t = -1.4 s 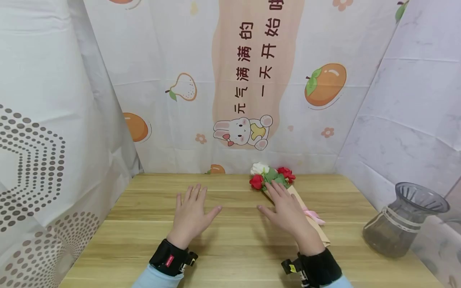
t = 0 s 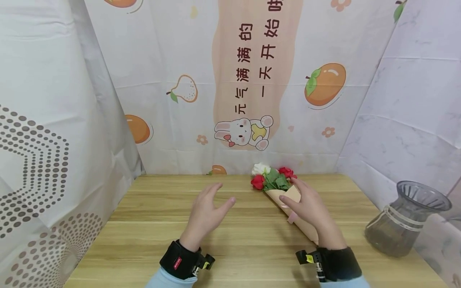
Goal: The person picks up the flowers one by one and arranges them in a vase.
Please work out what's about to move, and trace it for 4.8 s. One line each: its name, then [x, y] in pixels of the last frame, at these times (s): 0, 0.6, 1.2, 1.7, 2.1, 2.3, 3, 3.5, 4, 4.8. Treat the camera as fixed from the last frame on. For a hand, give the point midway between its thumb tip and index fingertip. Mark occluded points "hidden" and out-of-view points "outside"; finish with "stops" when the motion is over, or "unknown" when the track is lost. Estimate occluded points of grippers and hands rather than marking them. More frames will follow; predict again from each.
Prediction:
left hand: [233, 192] [241, 195] [251, 199] [258, 201] [264, 206] [267, 208] [269, 210] [268, 212] [265, 212] [255, 213]
right hand: [291, 188] [294, 190] [300, 196] [304, 200] [306, 203] [306, 206] [304, 211] [303, 214] [300, 215] [293, 218]

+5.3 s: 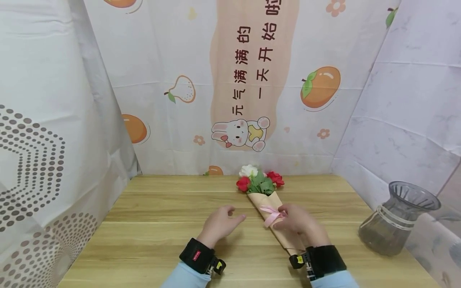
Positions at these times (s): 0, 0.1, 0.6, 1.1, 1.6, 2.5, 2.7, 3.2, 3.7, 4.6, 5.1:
paper-wrapped rose bouquet: [268, 205] [266, 205] [256, 208] [247, 209] [236, 210] [226, 211] stops
pink ribbon: [275, 214] [273, 215] [262, 217] [251, 219] [237, 221] [227, 224] stops
left hand: [245, 213] [243, 213] [234, 214] [227, 214] [217, 214] [211, 213] [210, 212] [206, 205] [208, 201] [224, 219] [227, 227]
right hand: [281, 221] [279, 221] [268, 224] [258, 227] [245, 230] [233, 232] [234, 229] [251, 210] [256, 207] [247, 228] [242, 238]

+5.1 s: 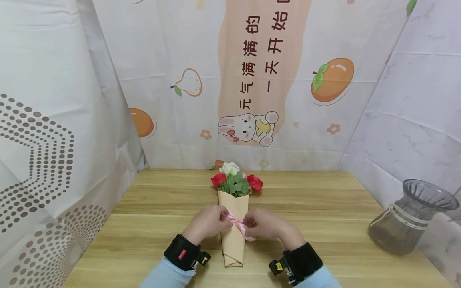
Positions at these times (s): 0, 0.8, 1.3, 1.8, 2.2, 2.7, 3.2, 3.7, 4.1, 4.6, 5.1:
left hand: [234, 223] [233, 221] [235, 219] [236, 219] [235, 218] [230, 217] [225, 217] [222, 217] [220, 217] [218, 218] [217, 218]
right hand: [249, 234] [251, 228] [248, 221] [248, 218] [250, 218] [255, 217] [258, 217] [259, 218] [261, 218] stops

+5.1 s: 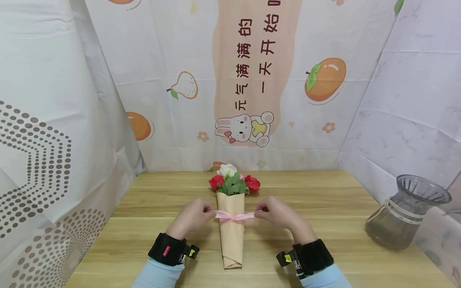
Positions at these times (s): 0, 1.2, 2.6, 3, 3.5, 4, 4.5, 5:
pink ribbon: [233, 218] [231, 218] [227, 218] [225, 219] [223, 218] [221, 218] [220, 218] [220, 225]
left hand: [214, 218] [211, 216] [211, 215] [211, 214] [207, 212] [205, 211] [201, 208] [192, 206]
right hand: [260, 218] [264, 216] [271, 213] [273, 213] [275, 212] [279, 212] [282, 211] [285, 210]

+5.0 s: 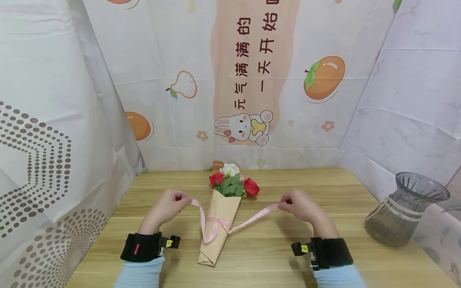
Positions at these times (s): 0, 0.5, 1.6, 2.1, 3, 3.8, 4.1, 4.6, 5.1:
left hand: [192, 204] [179, 201] [158, 214] [160, 213] [169, 195] [198, 201] [206, 207] [218, 217] [223, 224]
right hand: [284, 209] [292, 208] [310, 212] [308, 213] [299, 185] [276, 193] [266, 200] [249, 212] [243, 219]

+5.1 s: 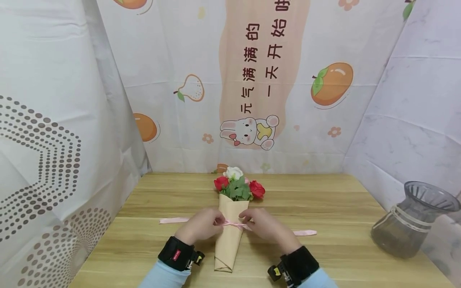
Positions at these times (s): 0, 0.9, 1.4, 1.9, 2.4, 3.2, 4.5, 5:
pink ribbon: [230, 224] [232, 228] [232, 223] [234, 224] [235, 220] [236, 223] [233, 236] [233, 235]
left hand: [227, 228] [230, 231] [231, 226] [229, 226] [231, 223] [213, 208] [173, 185] [162, 190]
right hand: [247, 223] [241, 235] [243, 228] [244, 228] [247, 225] [261, 209] [293, 195] [309, 191]

